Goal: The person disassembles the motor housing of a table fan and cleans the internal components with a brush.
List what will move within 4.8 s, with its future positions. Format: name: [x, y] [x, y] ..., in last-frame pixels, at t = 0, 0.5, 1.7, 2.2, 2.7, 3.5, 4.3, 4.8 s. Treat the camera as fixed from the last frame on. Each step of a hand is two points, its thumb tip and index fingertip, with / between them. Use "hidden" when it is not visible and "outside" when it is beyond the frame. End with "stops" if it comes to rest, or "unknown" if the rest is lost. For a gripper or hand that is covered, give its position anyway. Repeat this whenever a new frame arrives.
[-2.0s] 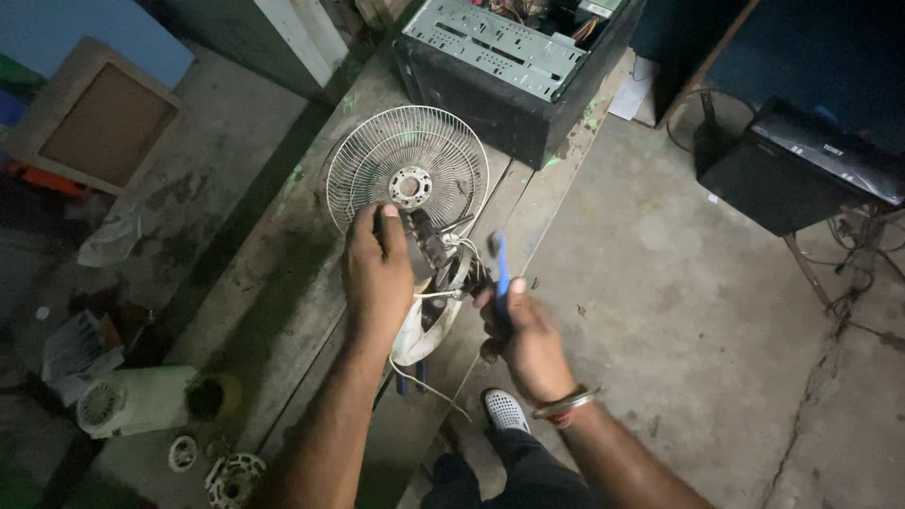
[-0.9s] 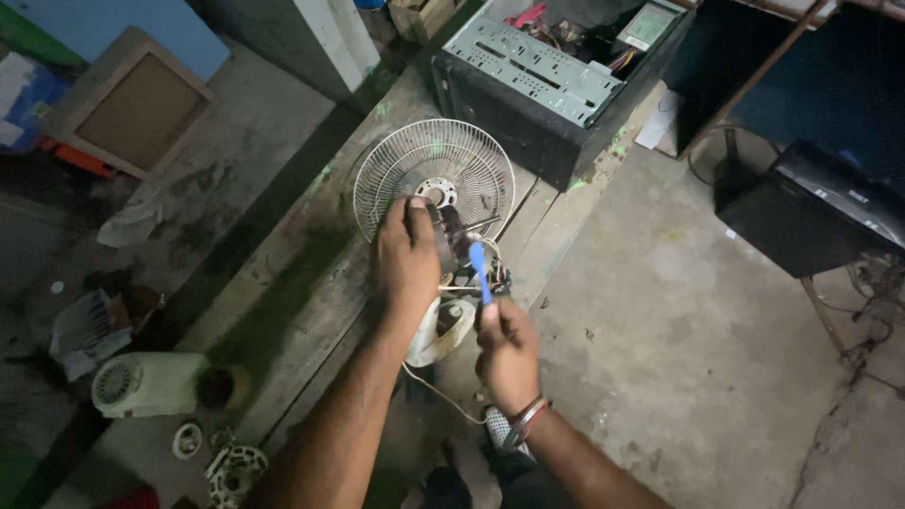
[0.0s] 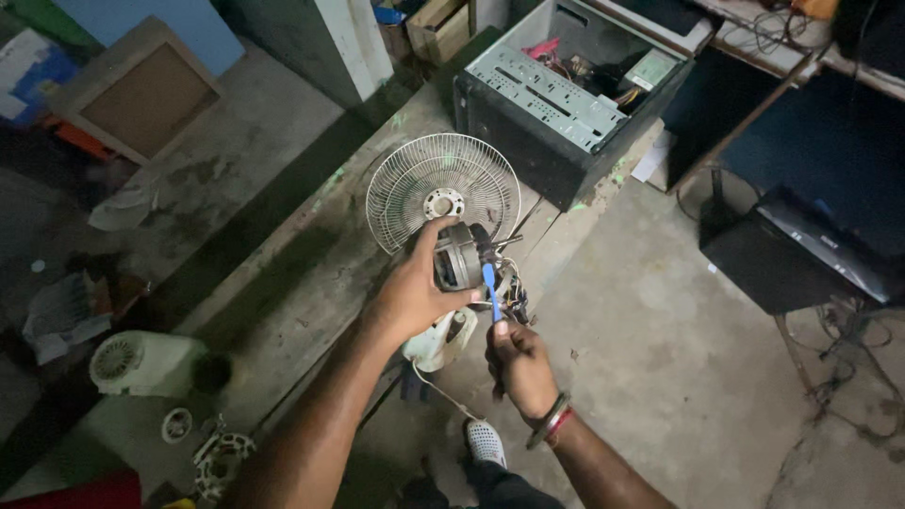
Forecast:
blue toothbrush: [493, 297] [490, 283] [460, 279] [482, 304] [461, 259] [446, 274] [486, 280] [520, 302]
fan motor assembly with white stand: [455, 271] [455, 266] [449, 278] [434, 283] [438, 303] [435, 304] [436, 298] [436, 296]
left hand: [478, 297]/[452, 214] [475, 287]/[447, 208] [454, 302]/[444, 216] [423, 304]/[438, 229] [412, 313]/[433, 243] [410, 320]/[438, 258] [407, 318]/[435, 250] [426, 342]/[434, 258]
right hand: [498, 320]/[494, 351] [503, 307]/[498, 344] [468, 295]/[455, 333] [505, 333]/[496, 325] [475, 255]/[476, 244] [471, 264]/[469, 262] [501, 286]/[490, 303] [505, 290]/[461, 322]

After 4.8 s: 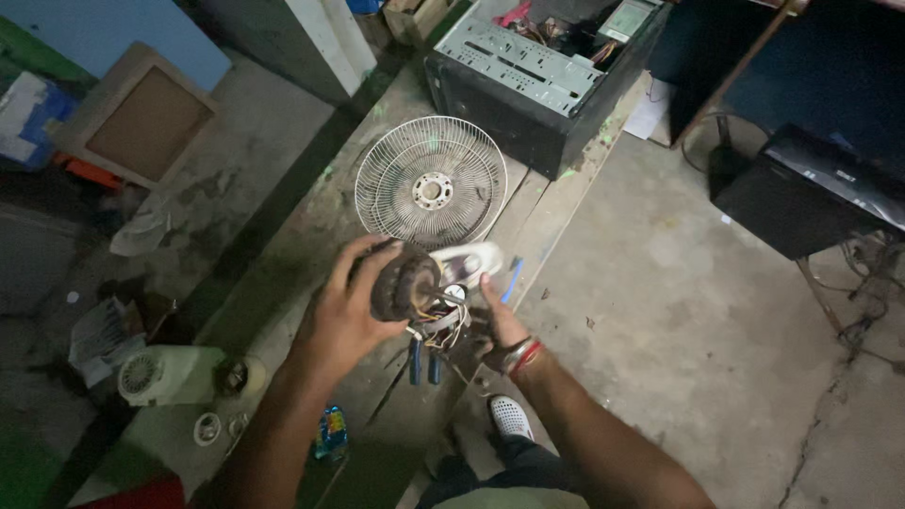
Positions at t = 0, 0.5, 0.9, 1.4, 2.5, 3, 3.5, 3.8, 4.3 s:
blue toothbrush: [511, 281] [532, 154] [431, 130] [377, 192] [515, 358] [480, 370] [487, 379] [479, 351] [499, 312]
fan motor assembly with white stand: [419, 284] [449, 243] [424, 244] [442, 254] [438, 314] [434, 326] [441, 337] [436, 332] [452, 323]
left hand: [406, 331]/[400, 248] [411, 330]/[418, 313] [424, 338]/[396, 288] [454, 242]/[416, 203] [425, 302]/[434, 296] [428, 314]/[436, 309] [444, 324]/[435, 312] [432, 314]/[420, 304] [446, 304]/[436, 298]
right hand: [493, 271]/[455, 307] [474, 156]/[465, 163] [390, 154]/[422, 91] [378, 179]/[396, 95] [524, 381]/[515, 394] [489, 398]/[486, 408] [493, 400]/[483, 414] [483, 375]/[477, 397] [504, 340]/[513, 335]

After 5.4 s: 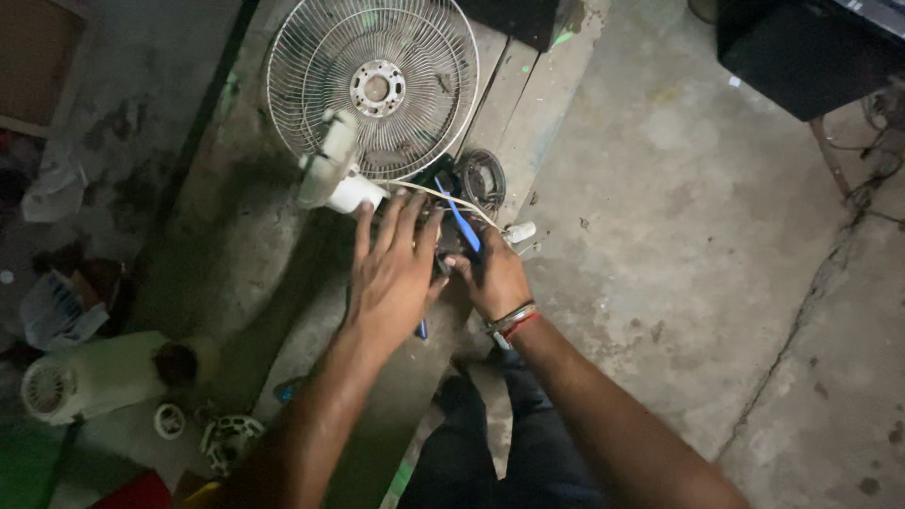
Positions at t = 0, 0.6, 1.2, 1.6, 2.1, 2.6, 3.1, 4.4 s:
blue toothbrush: [461, 221] [482, 296] [447, 249] [450, 251] [461, 283] [457, 264] [455, 255] [523, 281]
fan motor assembly with white stand: [410, 219] [417, 237] [409, 246] [409, 241] [407, 236] [402, 229] [402, 222] [412, 222]
left hand: [442, 280]/[432, 213] [447, 287]/[438, 225] [434, 286]/[428, 234] [438, 282]/[431, 229] [442, 280]/[429, 220] [434, 276]/[423, 218] [434, 270]/[424, 212] [451, 286]/[435, 203]
right hand: [447, 256]/[475, 229] [502, 321]/[498, 348] [461, 277]/[460, 285] [460, 283]/[461, 286] [472, 305]/[470, 309] [481, 296]/[480, 283] [479, 280]/[481, 279] [491, 309]/[500, 300]

